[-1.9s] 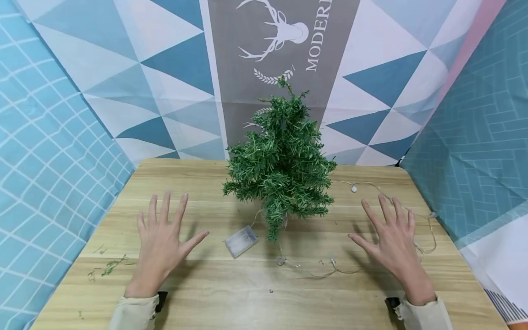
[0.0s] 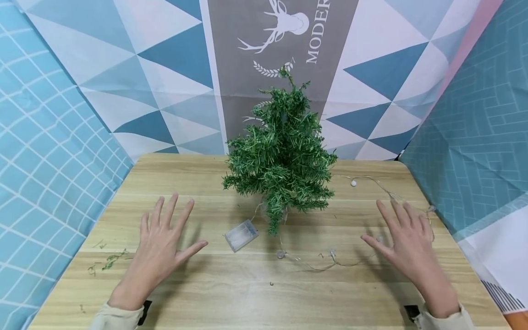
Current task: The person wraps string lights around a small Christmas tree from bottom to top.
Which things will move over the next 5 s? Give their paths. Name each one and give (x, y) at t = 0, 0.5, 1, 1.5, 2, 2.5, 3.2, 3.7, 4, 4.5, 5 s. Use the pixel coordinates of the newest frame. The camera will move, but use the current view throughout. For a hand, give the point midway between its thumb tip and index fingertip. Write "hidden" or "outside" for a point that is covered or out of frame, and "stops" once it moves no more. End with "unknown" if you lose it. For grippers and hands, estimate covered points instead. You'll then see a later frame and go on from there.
string lights with battery box: (333, 256) (333, 256) (333, 256) (333, 256) (333, 255) (320, 255) (304, 250) (307, 258) (311, 253) (311, 238) (325, 221)
left hand: (193, 224) (212, 236) (234, 252) (252, 268) (274, 278) (292, 271) (288, 273) (278, 272) (272, 266) (261, 247) (255, 232)
right hand: (369, 221) (349, 240) (340, 258) (339, 270) (337, 265) (330, 259) (310, 256) (314, 263) (320, 259) (331, 243) (350, 224)

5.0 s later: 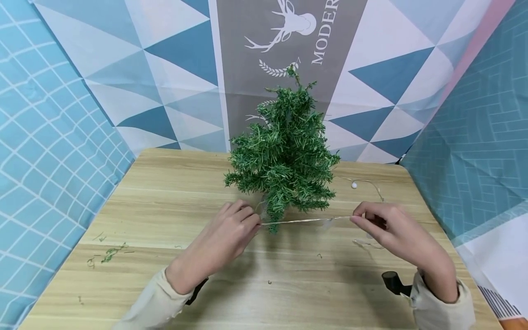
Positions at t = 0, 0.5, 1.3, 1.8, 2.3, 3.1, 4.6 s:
string lights with battery box: (327, 221) (334, 213) (345, 192) (356, 181) (355, 183) (389, 150) (359, 106)
left hand: (255, 230) (252, 225) (257, 219) (256, 212) (258, 211) (257, 213) (193, 132)
right hand: (350, 225) (359, 214) (382, 186) (393, 167) (395, 148) (413, 129) (365, 62)

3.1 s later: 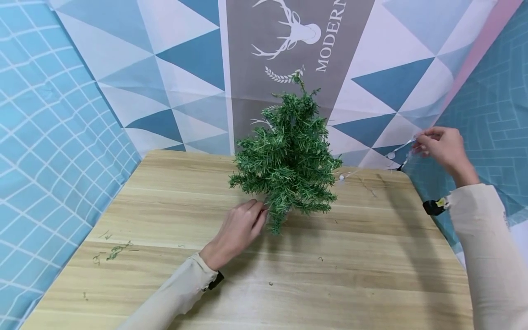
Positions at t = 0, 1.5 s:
string lights with battery box: (390, 155) (361, 112)
left hand: (260, 214) (202, 134)
right hand: (414, 135) (367, 70)

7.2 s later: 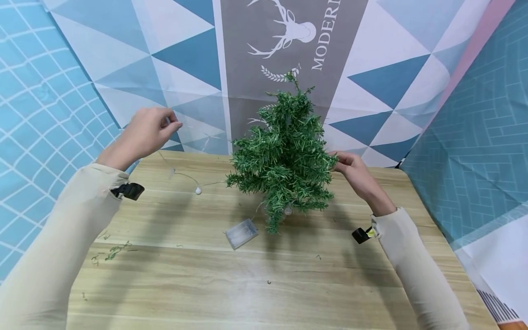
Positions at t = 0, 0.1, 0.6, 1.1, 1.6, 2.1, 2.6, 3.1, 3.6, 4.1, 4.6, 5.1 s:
string lights with battery box: (205, 139) (204, 141) (205, 149) (215, 169) (223, 183) (229, 189) (235, 194) (242, 197) (243, 205) (270, 204) (292, 207) (316, 199)
left hand: (173, 126) (172, 127) (167, 139) (176, 165) (193, 185) (212, 184) (226, 198) (223, 189) (225, 196) (231, 192) (243, 194) (254, 189)
right hand: (324, 160) (326, 159) (348, 164) (346, 171) (272, 201) (230, 216) (213, 219) (220, 232) (242, 226) (283, 218) (308, 219) (333, 208)

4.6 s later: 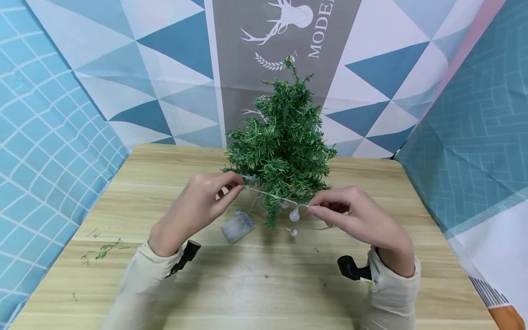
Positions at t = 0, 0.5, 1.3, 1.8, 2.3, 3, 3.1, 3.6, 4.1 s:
string lights with battery box: (290, 203) (315, 194) (326, 172) (323, 179) (325, 193) (323, 176) (324, 177) (324, 177) (322, 185)
left hand: (238, 190) (250, 185) (255, 182) (252, 180) (255, 182) (257, 201) (264, 223) (279, 222) (268, 227)
right hand: (307, 215) (333, 203) (364, 166) (376, 176) (383, 177) (375, 153) (374, 153) (374, 154) (370, 156)

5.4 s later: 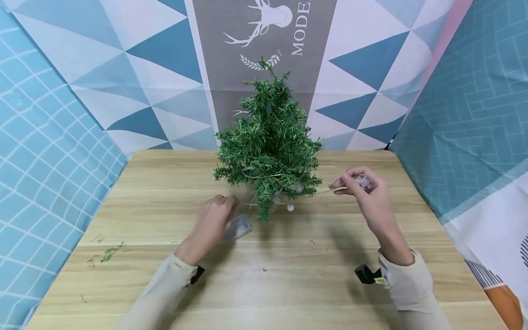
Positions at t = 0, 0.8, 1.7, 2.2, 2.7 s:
string lights with battery box: (314, 192) (341, 206) (337, 168) (324, 159) hidden
left hand: (230, 209) (284, 255) (311, 158) (332, 94) unknown
right hand: (341, 178) (370, 149) (371, 164) (328, 157) unknown

